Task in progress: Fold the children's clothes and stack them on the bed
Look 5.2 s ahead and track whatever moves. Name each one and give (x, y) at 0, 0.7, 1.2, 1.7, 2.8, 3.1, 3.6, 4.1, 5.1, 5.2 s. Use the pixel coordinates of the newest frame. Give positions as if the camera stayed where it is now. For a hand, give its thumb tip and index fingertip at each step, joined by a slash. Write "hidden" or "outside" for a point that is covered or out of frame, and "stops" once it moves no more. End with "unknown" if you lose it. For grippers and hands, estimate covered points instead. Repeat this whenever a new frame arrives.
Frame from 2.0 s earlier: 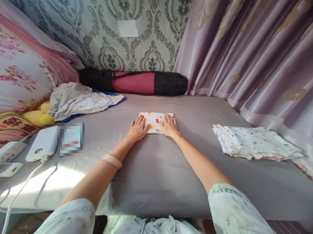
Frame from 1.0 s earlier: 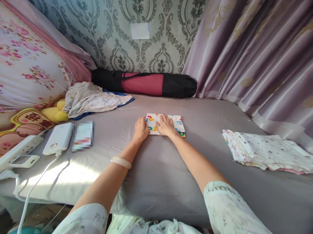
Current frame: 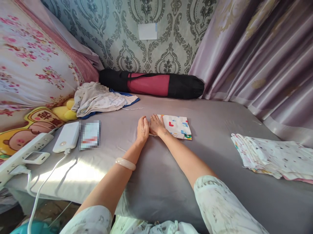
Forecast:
folded white cloth with colorful print: (170, 126) (170, 126) (169, 126) (169, 126) (169, 126) (169, 126) (168, 125) (169, 125) (295, 152) (298, 154)
left hand: (144, 119)/(147, 116) (160, 127)/(161, 123) (161, 128)/(161, 123) (162, 128)/(161, 123) (151, 122)/(148, 121) (153, 123)/(149, 124) (157, 119)/(153, 120) (158, 118)/(154, 119) (268, 140)/(258, 138) (273, 142)/(264, 140)
right hand: (149, 121)/(151, 116) (162, 122)/(161, 116) (168, 120)/(172, 115) (170, 120)/(172, 116) (191, 124)/(190, 128) (187, 127)/(190, 127) (183, 125)/(183, 126) (188, 126)/(189, 128) outside outside

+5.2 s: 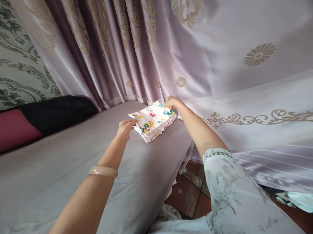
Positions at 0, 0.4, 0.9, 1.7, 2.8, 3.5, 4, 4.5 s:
folded white cloth with colorful print: (153, 118) (157, 118) (154, 121) (155, 122) (159, 120) (160, 119) (143, 126) (143, 126)
left hand: (139, 120)/(137, 122) (148, 120)/(145, 122) (145, 125)/(144, 126) (152, 129)/(149, 123) (136, 137)/(133, 130) (68, 175)/(65, 169) (7, 208)/(2, 202) (6, 209)/(1, 203)
right hand: (165, 109)/(167, 109) (170, 107)/(170, 104) (167, 114)/(166, 113) (156, 113)/(155, 111) (145, 119)/(144, 116) (146, 121)/(144, 121) unknown

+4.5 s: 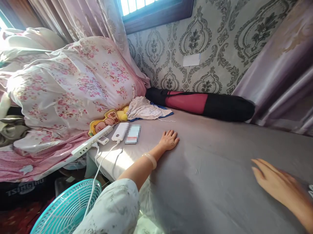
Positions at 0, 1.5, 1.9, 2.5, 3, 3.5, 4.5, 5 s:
white baby shirt with blue trim: (146, 109) hidden (143, 109) (144, 109) (157, 114) (174, 123) (204, 143) (205, 146)
right hand: (248, 167)/(241, 157) (197, 143)/(194, 142) (197, 144)/(194, 142) (197, 144)/(194, 142) (197, 144)/(194, 142) (198, 143)/(195, 140) (247, 153)/(237, 150) (227, 147)/(223, 145)

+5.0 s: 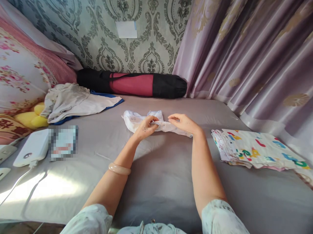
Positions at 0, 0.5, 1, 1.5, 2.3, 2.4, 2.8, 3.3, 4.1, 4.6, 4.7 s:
white baby shirt with blue trim: (159, 124) (156, 122) (158, 117) (161, 121) (164, 126) (164, 127) (163, 127) (152, 126) (152, 99) (155, 111) (154, 105)
left hand: (156, 125)/(159, 123) (154, 118)/(152, 118) (151, 126)/(152, 116) (147, 123)/(149, 118) (147, 116)/(147, 113) (148, 117)/(147, 115) (147, 115)/(146, 114) (137, 106)/(134, 105) (128, 80)/(126, 80) (131, 75)/(128, 76) (129, 71)/(127, 72)
right hand: (169, 122)/(167, 121) (165, 117)/(164, 119) (173, 109)/(172, 111) (169, 108)/(167, 110) (179, 109)/(179, 111) (177, 110)/(178, 112) (176, 112)/(176, 114) (170, 117)/(172, 117) (181, 81)/(180, 85) (186, 80)/(183, 84) (188, 76)/(184, 80)

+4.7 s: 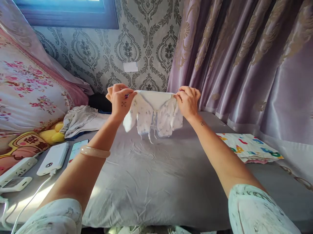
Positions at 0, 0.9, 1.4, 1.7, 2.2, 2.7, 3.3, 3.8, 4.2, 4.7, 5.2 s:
white baby shirt with blue trim: (154, 115) (154, 114) (156, 118) (155, 120) (154, 150) (154, 152) (154, 153) (154, 143) (153, 139) stops
right hand: (175, 95)/(173, 98) (174, 96)/(173, 99) (173, 99)/(171, 102) (172, 102)/(173, 105) (169, 118)/(171, 120) (166, 131)/(166, 133) (162, 131)/(163, 132) (163, 124)/(162, 125) (162, 122)/(161, 123) (173, 120)/(173, 124) (181, 135)/(183, 136)

